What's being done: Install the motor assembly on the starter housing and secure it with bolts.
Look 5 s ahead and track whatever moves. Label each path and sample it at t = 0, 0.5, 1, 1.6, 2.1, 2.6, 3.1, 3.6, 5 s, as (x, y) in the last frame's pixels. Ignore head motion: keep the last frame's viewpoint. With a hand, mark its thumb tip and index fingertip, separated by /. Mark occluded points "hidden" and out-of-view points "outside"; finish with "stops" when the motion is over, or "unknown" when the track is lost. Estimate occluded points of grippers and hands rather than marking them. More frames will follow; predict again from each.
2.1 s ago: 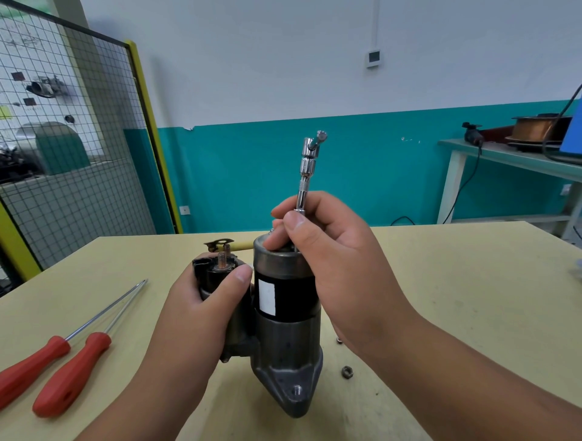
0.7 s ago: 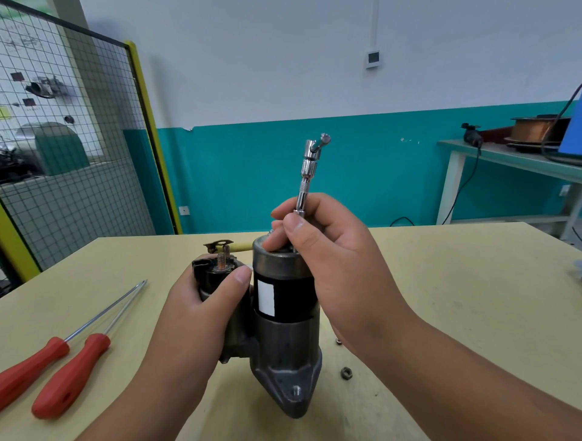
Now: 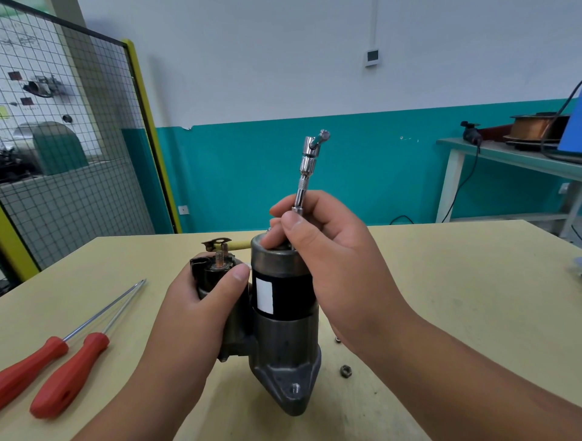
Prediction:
chrome T-handle socket wrench: (306, 175) (306, 175) (306, 175) (306, 175) (306, 175) (308, 175) (294, 172) (303, 174) (307, 175)
right hand: (286, 212)/(272, 211) (286, 213)/(272, 211) (287, 213)/(271, 213) (286, 213)/(272, 212) (287, 214)/(271, 212) (290, 210)/(271, 214) (287, 205)/(271, 213) (300, 201)/(273, 213) (300, 200)/(272, 215)

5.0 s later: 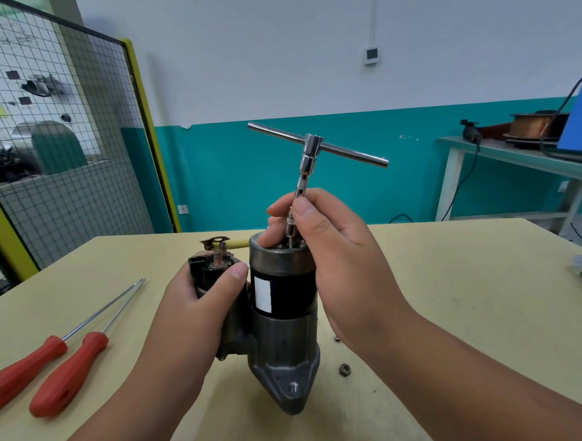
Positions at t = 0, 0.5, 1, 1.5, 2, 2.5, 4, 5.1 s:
right hand: (298, 199)/(270, 214) (289, 202)/(271, 217) (289, 205)/(271, 214) (290, 205)/(271, 212) (290, 206)/(271, 212) (289, 208)/(273, 211) (289, 196)/(264, 212) (292, 197)/(271, 213)

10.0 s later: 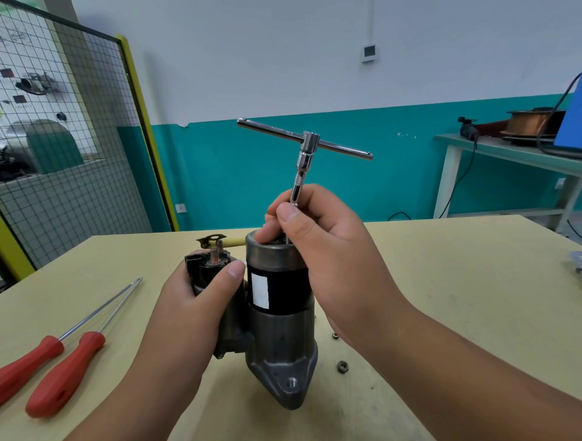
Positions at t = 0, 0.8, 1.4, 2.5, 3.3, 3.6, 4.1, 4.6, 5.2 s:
chrome T-handle socket wrench: (303, 169) (303, 169) (304, 169) (359, 164) (324, 164) (321, 166) (316, 166) (294, 169) (313, 171)
black and gray starter motor: (270, 309) (269, 309) (269, 308) (267, 312) (274, 321) (272, 320) (273, 320) (273, 317) (280, 317)
left hand: (237, 263)/(237, 252) (237, 262)/(237, 255) (234, 262)/(237, 255) (234, 267)/(242, 272) (235, 281)/(240, 262) (234, 281)/(242, 266) (236, 279)/(242, 262) (237, 276)/(239, 260) (255, 258)/(247, 255)
right hand: (282, 203)/(268, 213) (280, 208)/(268, 209) (280, 213)/(269, 210) (333, 201)/(314, 195) (315, 169)/(294, 215) (310, 167)/(279, 214) (294, 172)/(277, 223) (280, 197)/(266, 233) (298, 199)/(286, 227)

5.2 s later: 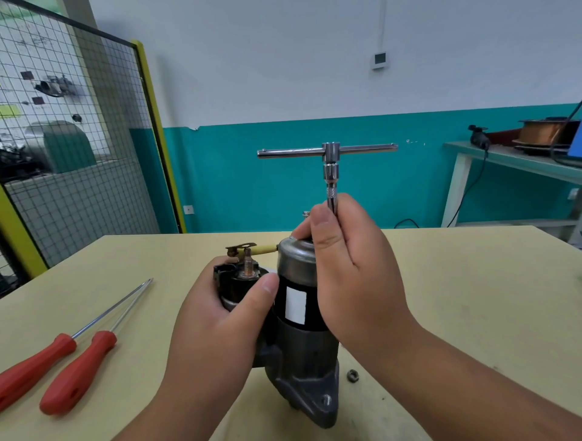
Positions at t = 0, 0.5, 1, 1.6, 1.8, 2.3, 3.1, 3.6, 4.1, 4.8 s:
chrome T-handle socket wrench: (331, 179) (351, 180) (342, 178) (333, 178) (325, 177) (318, 178) (322, 178) (319, 177) stops
left hand: (270, 263)/(263, 260) (277, 275)/(270, 268) (284, 268)/(269, 267) (259, 281)/(258, 263) stops
right hand: (316, 207)/(302, 234) (325, 205)/(314, 231) (320, 207)/(310, 232) (315, 200)/(298, 231) (311, 203)/(294, 230) (307, 208)/(294, 233) (314, 199)/(293, 219) (309, 204)/(294, 223) (312, 204)/(290, 219) (318, 200)/(289, 217)

